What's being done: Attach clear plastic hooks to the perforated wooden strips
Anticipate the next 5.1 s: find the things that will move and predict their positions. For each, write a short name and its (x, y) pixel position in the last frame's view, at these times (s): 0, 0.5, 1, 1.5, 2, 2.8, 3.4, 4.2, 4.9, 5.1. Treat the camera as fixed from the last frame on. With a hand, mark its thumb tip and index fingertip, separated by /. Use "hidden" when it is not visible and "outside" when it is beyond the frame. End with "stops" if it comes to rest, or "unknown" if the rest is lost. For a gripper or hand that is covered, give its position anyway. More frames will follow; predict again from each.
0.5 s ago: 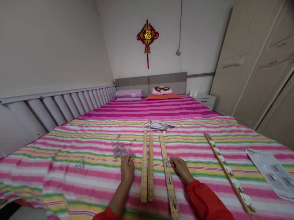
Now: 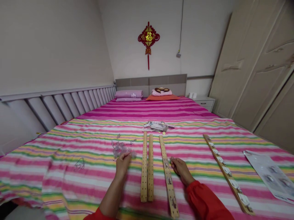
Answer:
clear plastic hook: (132, 154) (146, 159) (153, 165) (158, 164) (166, 156) (166, 152) stops
left hand: (132, 154)/(132, 153) (142, 158)/(140, 157) (149, 162)/(154, 161) (158, 166)/(163, 165) (165, 165)/(168, 160) (158, 156)/(162, 153) (158, 156)/(165, 151) (160, 155)/(165, 152) (162, 156)/(166, 151) (163, 157)/(165, 150)
right hand: (171, 155)/(173, 163) (170, 158)/(169, 166) (157, 175)/(158, 172) (161, 170)/(162, 169) (170, 158)/(170, 161) (168, 149)/(172, 154) (166, 150)/(169, 153) (165, 149)/(168, 153) (164, 149)/(161, 150) (165, 149)/(162, 149)

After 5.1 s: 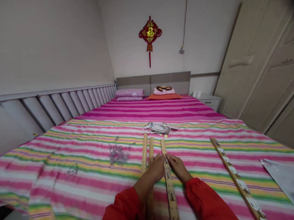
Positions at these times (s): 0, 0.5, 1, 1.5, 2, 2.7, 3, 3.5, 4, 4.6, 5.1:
clear plastic hook: hidden (133, 144) (130, 142) (125, 144) (130, 154) (129, 157) (144, 159) (163, 148) (168, 149) (165, 149) (165, 149)
left hand: (164, 165)/(167, 156) (131, 145)/(132, 143) (129, 141)/(129, 142) (125, 146)/(125, 146) (128, 155)/(127, 156) (127, 159)/(127, 160) (142, 163)/(140, 163) (159, 153)/(159, 150) (156, 154)/(161, 151) (158, 152)/(165, 148) (160, 151)/(166, 149)
right hand: (167, 156)/(164, 155) (171, 154)/(168, 153) (172, 154)/(169, 156) (168, 154)/(169, 158) (134, 164)/(135, 167) (138, 162)/(139, 165) (145, 162)/(147, 164) (167, 151)/(169, 154) (171, 149)/(174, 153) (167, 149)/(170, 151) (166, 148)/(170, 151)

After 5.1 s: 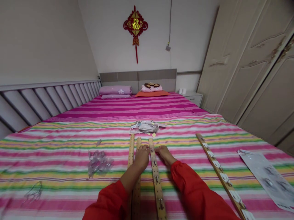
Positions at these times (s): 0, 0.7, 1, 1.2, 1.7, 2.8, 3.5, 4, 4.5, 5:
clear plastic hook: hidden hidden hidden hidden hidden hidden (110, 190) (109, 184) (117, 191) (131, 211)
left hand: (147, 153)/(154, 150) (151, 155)/(154, 151) (152, 155)/(153, 150) (152, 154)/(153, 151) (150, 154)/(153, 152) (145, 149)/(147, 138) (109, 189)/(113, 184) (110, 183)/(111, 181) (117, 195)/(116, 186) (131, 208)/(129, 198)
right hand: (154, 149)/(158, 151) (153, 156)/(156, 151) (154, 155)/(156, 151) (154, 155)/(156, 152) (155, 155)/(153, 146) unknown

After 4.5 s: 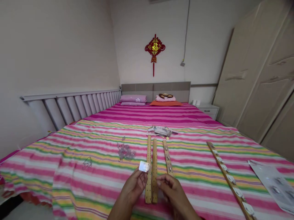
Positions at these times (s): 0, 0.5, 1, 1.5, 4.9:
clear plastic hook: (144, 166) (156, 174) (166, 171) (167, 173) (165, 142)
left hand: (145, 168)/(143, 163) (156, 172)/(154, 168) (163, 174)/(162, 172) (167, 175)/(164, 174) (162, 140)/(161, 137)
right hand: (157, 180)/(157, 180) (161, 183)/(162, 181) (168, 177)/(168, 178) (170, 177)/(170, 184) (176, 147)/(177, 153)

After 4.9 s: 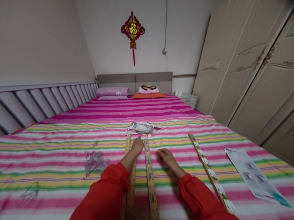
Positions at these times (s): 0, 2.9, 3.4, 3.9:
perforated wooden strip: (150, 175) (214, 183) (210, 184) (206, 182)
clear plastic hook: (150, 175) (214, 180) (208, 178) (204, 176)
clear plastic hook: (148, 161) (206, 164) (201, 164) (197, 163)
clear plastic hook: (147, 149) (201, 152) (195, 153) (192, 153)
clear plastic hook: (146, 142) (196, 143) (191, 144) (188, 144)
right hand: (156, 148)/(159, 154) outside outside outside

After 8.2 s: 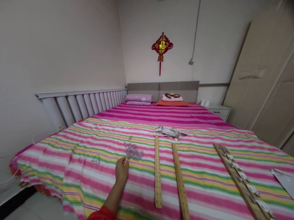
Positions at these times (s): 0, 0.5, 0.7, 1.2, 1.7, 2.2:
clear plastic hook: (127, 158) (125, 159) (126, 163) (173, 205) (189, 216) (185, 171)
left hand: (128, 160)/(127, 158) (128, 160)/(127, 160) (130, 166)/(129, 166) (176, 217)/(175, 219) outside (180, 168)/(179, 168)

